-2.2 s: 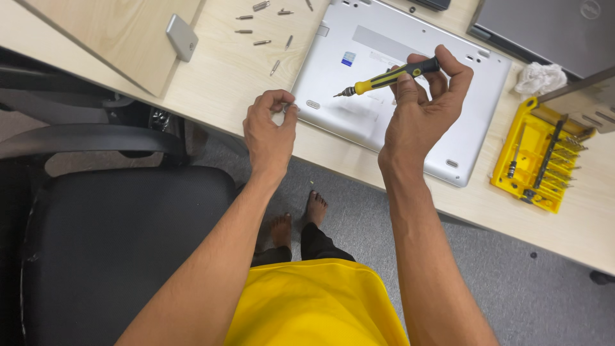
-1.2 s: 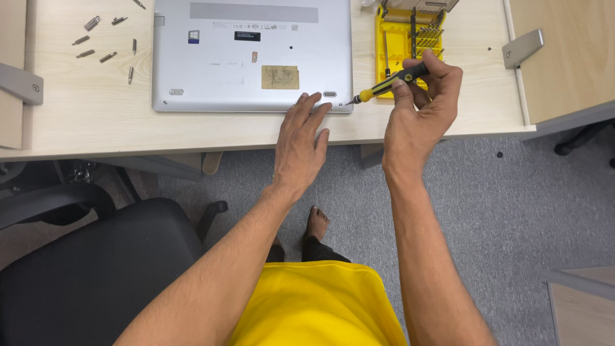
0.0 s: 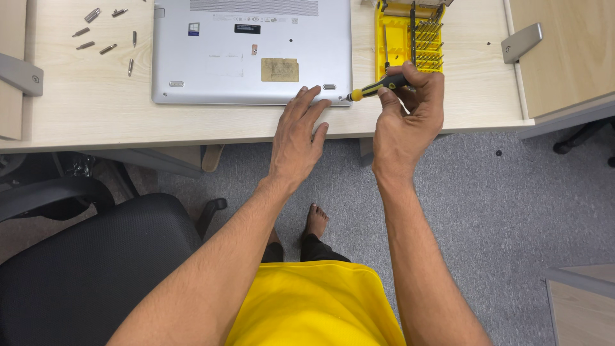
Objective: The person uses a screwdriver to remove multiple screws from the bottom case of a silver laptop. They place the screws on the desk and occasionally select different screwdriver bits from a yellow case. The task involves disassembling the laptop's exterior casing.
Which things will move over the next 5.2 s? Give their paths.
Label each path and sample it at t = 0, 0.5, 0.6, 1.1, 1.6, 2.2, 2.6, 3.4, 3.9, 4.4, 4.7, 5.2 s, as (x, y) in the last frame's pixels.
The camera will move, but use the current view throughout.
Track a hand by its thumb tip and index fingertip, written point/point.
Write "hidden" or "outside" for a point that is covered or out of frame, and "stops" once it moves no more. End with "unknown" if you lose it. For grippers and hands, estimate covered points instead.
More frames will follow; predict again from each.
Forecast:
yellow and black screwdriver: (379, 86) (378, 86) (378, 87) (361, 87) (361, 86) (357, 85) (357, 85) (358, 90) (364, 95) (356, 97) (354, 97) (366, 92)
small metal screwdriver bit: (343, 98) (342, 97) (342, 97) (338, 96) (336, 96) (335, 93) (332, 92) hidden hidden hidden hidden (338, 92)
right hand: (382, 91)/(401, 74) (380, 91)/(397, 75) (379, 91)/(396, 76) (366, 89)/(373, 74) (365, 91)/(377, 71) (359, 91)/(370, 73) (363, 85)/(380, 63) (357, 93)/(373, 73) (362, 98)/(381, 83) (344, 96)/(360, 91) (344, 101)/(360, 89) (365, 95)/(383, 87)

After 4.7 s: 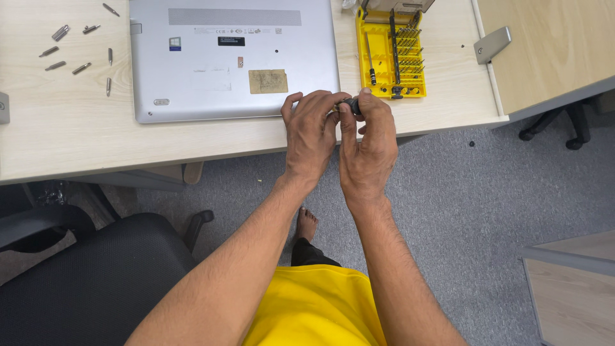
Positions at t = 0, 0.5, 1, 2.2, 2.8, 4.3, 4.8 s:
yellow and black screwdriver: (350, 105) (362, 100) (360, 94) (356, 106) (356, 108) (352, 115) (351, 116)
left hand: (338, 112)/(346, 97) (312, 109)/(315, 83) (312, 116)/(315, 90) (314, 116)/(318, 90) (305, 126)/(314, 90) stops
right hand: (342, 109)/(357, 97) (361, 102)/(378, 94) (353, 84)/(376, 95) (358, 108)/(369, 117) (350, 114)/(362, 106) (345, 115)/(354, 112) (345, 116)/(354, 115)

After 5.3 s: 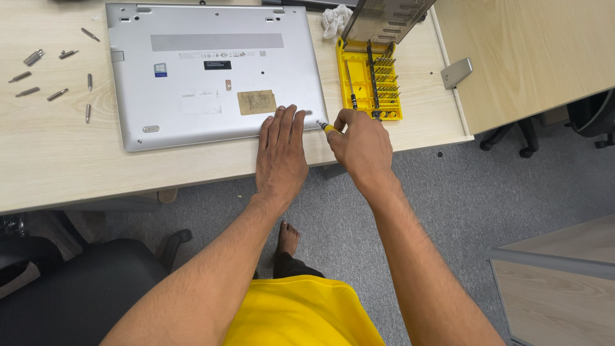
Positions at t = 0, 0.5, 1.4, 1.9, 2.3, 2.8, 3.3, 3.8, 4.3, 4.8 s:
yellow and black screwdriver: (333, 133) (333, 132) (331, 144) (237, 124) (174, 126) (130, 90) (129, 64) (128, 46) (122, 48) (136, 56)
small metal screwdriver bit: (318, 122) (318, 122) (319, 124) (203, 89) (100, 91) (85, 115) (67, 106) stops
slim metal screwdriver bit: (34, 57) (34, 57) (34, 57) (34, 57) (34, 57) (34, 57) (34, 57) (50, 76) (55, 76) (60, 77)
left hand: (288, 152)/(300, 115) (290, 151)/(300, 114) (294, 140)/(296, 112) (207, 92)/(222, 87) (111, 93)/(121, 91) (96, 119)/(86, 121) (60, 116)/(56, 116) (76, 85)/(61, 76) (79, 90)/(77, 89) (58, 83)/(60, 83)
right hand: (331, 134)/(338, 132) (340, 138)/(332, 128) (329, 131)/(329, 144) (234, 119)/(230, 116) (169, 130)/(171, 128) (126, 93)/(132, 95) (129, 66)/(132, 69) (127, 49)/(133, 54) (121, 52)/(127, 56) (136, 62)/(142, 64)

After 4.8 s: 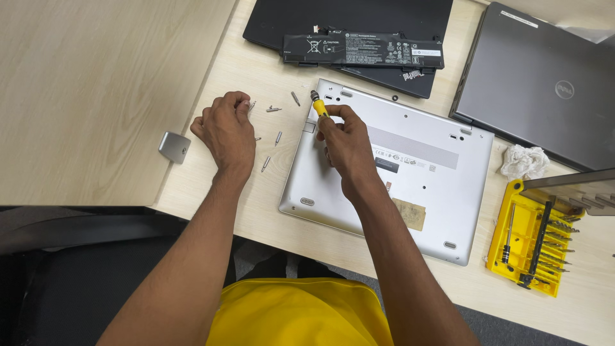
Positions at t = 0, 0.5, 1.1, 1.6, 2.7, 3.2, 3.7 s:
yellow and black screwdriver: (323, 112) (336, 117) (334, 114) (317, 113) (310, 122) (305, 129) (308, 132)
slim metal screwdriver bit: (252, 105) (255, 105) (255, 105) (255, 105) (255, 105) (251, 107) (282, 109)
left hand: (245, 105)/(246, 103) (286, 138)/(279, 137) (242, 124)/(239, 114) (228, 127)/(226, 124) (265, 144)/(253, 133) (252, 110)/(262, 103) (278, 104)/(284, 102)
right hand: (322, 123)/(322, 117) (336, 125)/(333, 118) (335, 123)/(329, 118) (318, 121)/(314, 117) (310, 131)/(309, 126) (304, 137)/(302, 128) (307, 139)/(305, 126)

